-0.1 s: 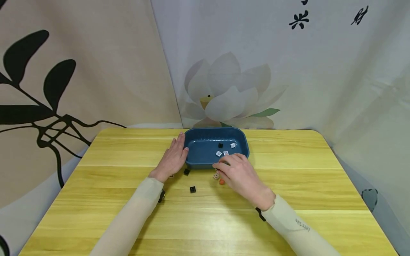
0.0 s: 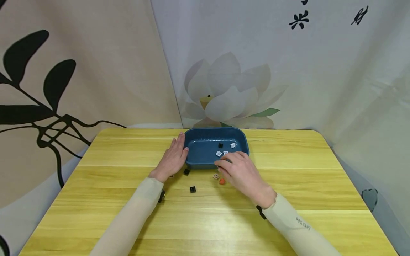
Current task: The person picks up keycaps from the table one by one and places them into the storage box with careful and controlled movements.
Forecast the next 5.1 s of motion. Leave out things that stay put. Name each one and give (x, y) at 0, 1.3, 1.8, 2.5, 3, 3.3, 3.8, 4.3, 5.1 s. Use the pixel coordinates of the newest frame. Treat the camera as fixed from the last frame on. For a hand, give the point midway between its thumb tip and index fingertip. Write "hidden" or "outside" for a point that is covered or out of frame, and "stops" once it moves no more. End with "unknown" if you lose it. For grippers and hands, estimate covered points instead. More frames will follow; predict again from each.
right hand: (213, 168) (216, 154) (216, 153) (217, 150) (215, 164) (214, 173) (212, 182) (211, 185) (220, 187)

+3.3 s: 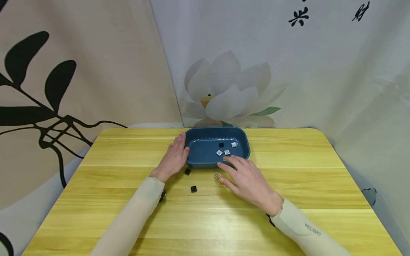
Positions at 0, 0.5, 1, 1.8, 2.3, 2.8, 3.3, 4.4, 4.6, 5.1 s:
right hand: (215, 172) (213, 181) (212, 183) (221, 186) (223, 185) (221, 183) (222, 178) (224, 151) (225, 148) (226, 147)

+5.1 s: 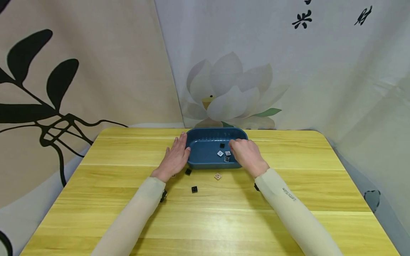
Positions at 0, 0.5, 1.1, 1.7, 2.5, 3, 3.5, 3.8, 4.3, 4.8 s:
right hand: (227, 148) (228, 150) (225, 146) (223, 155) (212, 180) (210, 186) (211, 187) (213, 186) (221, 184) (222, 184)

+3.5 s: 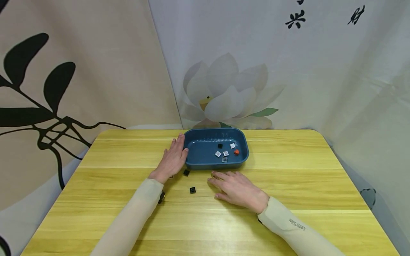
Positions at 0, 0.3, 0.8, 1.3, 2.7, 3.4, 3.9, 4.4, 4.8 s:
cream decorative keycap: (215, 176) hidden hidden hidden (220, 169) (217, 156) (215, 154) (212, 155) (211, 153)
right hand: (208, 188) (210, 187) (218, 185) (219, 185) (215, 171) (213, 158) (209, 154) stops

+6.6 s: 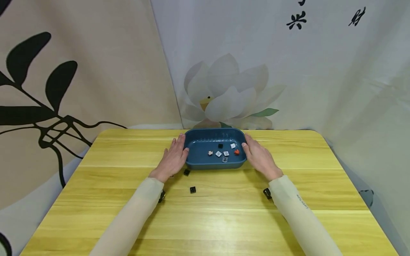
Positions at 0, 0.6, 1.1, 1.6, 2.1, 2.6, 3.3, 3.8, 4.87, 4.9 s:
translucent pink keycap: (172, 176) (172, 176) (172, 176) (172, 176) (172, 176) (172, 176) (170, 173) (179, 164) (204, 149) (204, 149)
left hand: (182, 141) (177, 138) (164, 145) (170, 161) (172, 169) (171, 178) (169, 175) (179, 166) (201, 150) (201, 150)

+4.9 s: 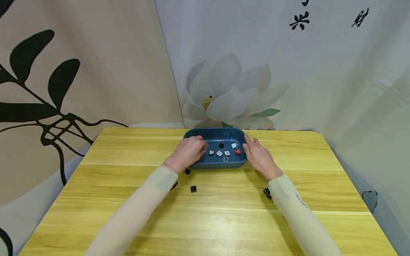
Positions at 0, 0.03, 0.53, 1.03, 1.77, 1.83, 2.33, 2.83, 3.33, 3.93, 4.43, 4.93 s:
left hand: (202, 149) (202, 149) (203, 150) (204, 149) (203, 146) (203, 146) (202, 151) (202, 163) (204, 178) (201, 193) (196, 191) (192, 192)

